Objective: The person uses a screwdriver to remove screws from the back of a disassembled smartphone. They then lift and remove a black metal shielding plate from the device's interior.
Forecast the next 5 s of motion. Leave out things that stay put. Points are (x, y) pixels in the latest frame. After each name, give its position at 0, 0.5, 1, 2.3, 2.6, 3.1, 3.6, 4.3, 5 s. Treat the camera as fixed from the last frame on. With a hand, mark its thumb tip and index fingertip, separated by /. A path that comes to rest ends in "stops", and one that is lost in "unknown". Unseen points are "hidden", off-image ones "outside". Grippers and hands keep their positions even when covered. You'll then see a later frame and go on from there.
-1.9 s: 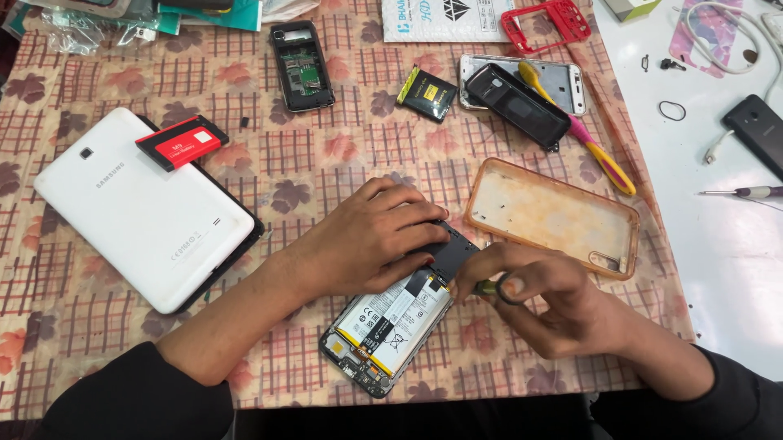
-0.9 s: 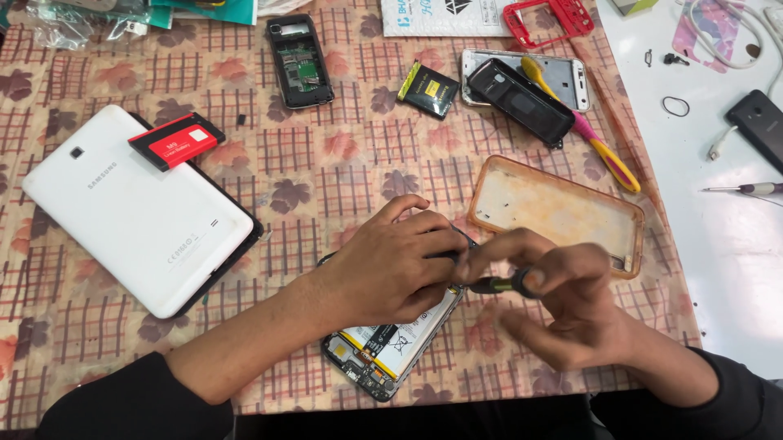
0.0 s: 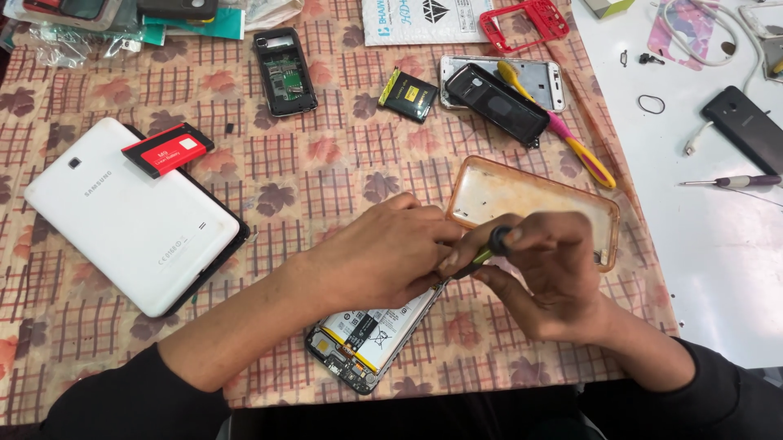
black and green precision screwdriver: (482, 255) (559, 223) (554, 213) (561, 175) (501, 207) (490, 214) (512, 236) (512, 209) (501, 211)
opened Mi smartphone with exposed battery: (383, 319) (397, 336) (397, 336) (397, 336) (388, 318) (389, 323) (395, 328) (404, 338) (401, 336)
black shielding plate: (441, 254) (441, 254) (441, 254) (441, 254) (433, 248) (438, 258) (450, 267) (471, 289) (472, 291)
left hand: (436, 282)/(446, 262) (437, 285)/(449, 264) (438, 286)/(447, 263) (455, 213)/(457, 198) (407, 222)/(412, 213) (408, 270)/(417, 232) (419, 281)/(444, 228) (442, 295)/(467, 213) (440, 295)/(465, 213)
right hand: (481, 274)/(517, 237) (543, 235)/(620, 185) (544, 227)/(618, 175) (548, 188)/(629, 151) (501, 222)/(548, 176) (485, 240)/(522, 184) (488, 257)/(556, 202) (502, 228)/(561, 179) (491, 234)/(536, 183)

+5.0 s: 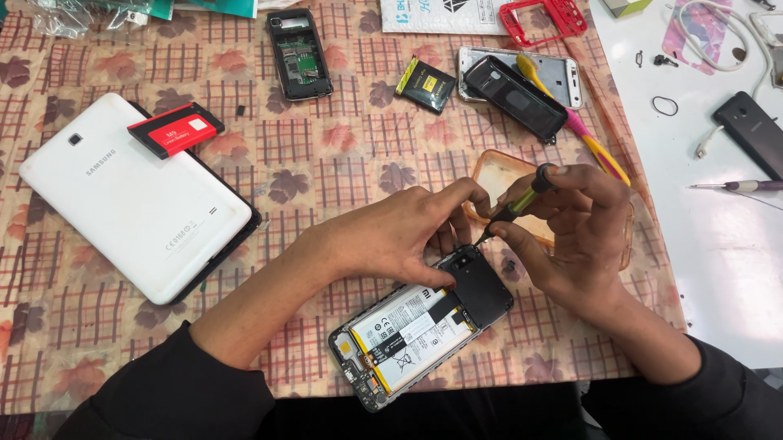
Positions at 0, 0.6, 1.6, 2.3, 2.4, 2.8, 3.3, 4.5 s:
black and green precision screwdriver: (516, 205) (518, 226) (517, 215) (522, 209) (524, 210) (526, 208) (563, 175) (535, 230)
opened Mi smartphone with exposed battery: (421, 326) (424, 325) (421, 325) (424, 326) (424, 326) (423, 325) (425, 325) (446, 323)
black shielding plate: (478, 286) (478, 285) (477, 284) (480, 284) (480, 284) (479, 284) (481, 284) (507, 278)
left hand: (449, 289)/(477, 207) (453, 299)/(481, 196) (450, 295)/(492, 191) (456, 288)/(500, 189) (452, 288)/(496, 190) (453, 291)/(501, 186) (460, 297)/(505, 198) (487, 276)/(485, 257)
right hand: (503, 229)/(555, 178) (508, 243)/(559, 197) (505, 236)/(562, 189) (522, 230)/(563, 180) (527, 232)/(568, 181) (528, 231)/(572, 177) (557, 194)/(651, 133) (513, 243)/(502, 215)

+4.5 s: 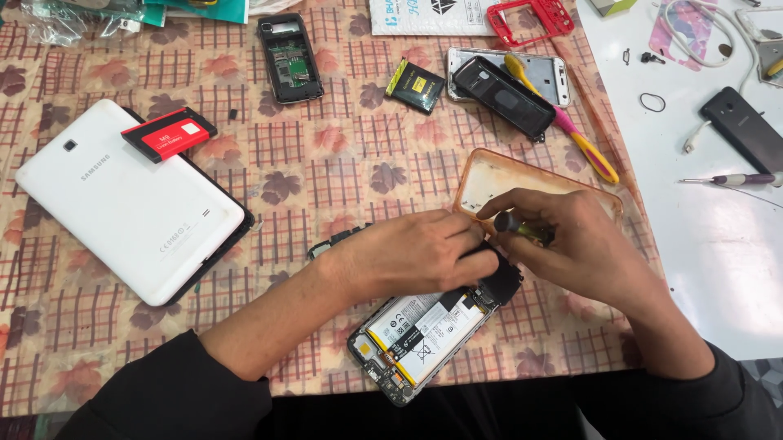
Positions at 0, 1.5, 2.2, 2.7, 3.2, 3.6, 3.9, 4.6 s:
black and green precision screwdriver: (524, 229) (511, 238) (536, 226) (530, 217) (522, 214) (521, 216) (530, 215) (517, 220)
opened Mi smartphone with exposed battery: (433, 321) (431, 317) (425, 320) (420, 329) (422, 332) stops
black shielding plate: (497, 276) (480, 267) (473, 269) (477, 285) (478, 288) stops
left hand: (476, 275)/(474, 256) (453, 279)/(457, 220) (452, 288)/(461, 216) (447, 297)/(475, 215) stops
right hand: (502, 241)/(491, 214) (491, 307)/(472, 201) (522, 258)/(494, 198) (532, 230)/(573, 189) (522, 224)/(568, 190) (520, 223)/(568, 189) (528, 223)/(580, 188) (502, 242)/(555, 195)

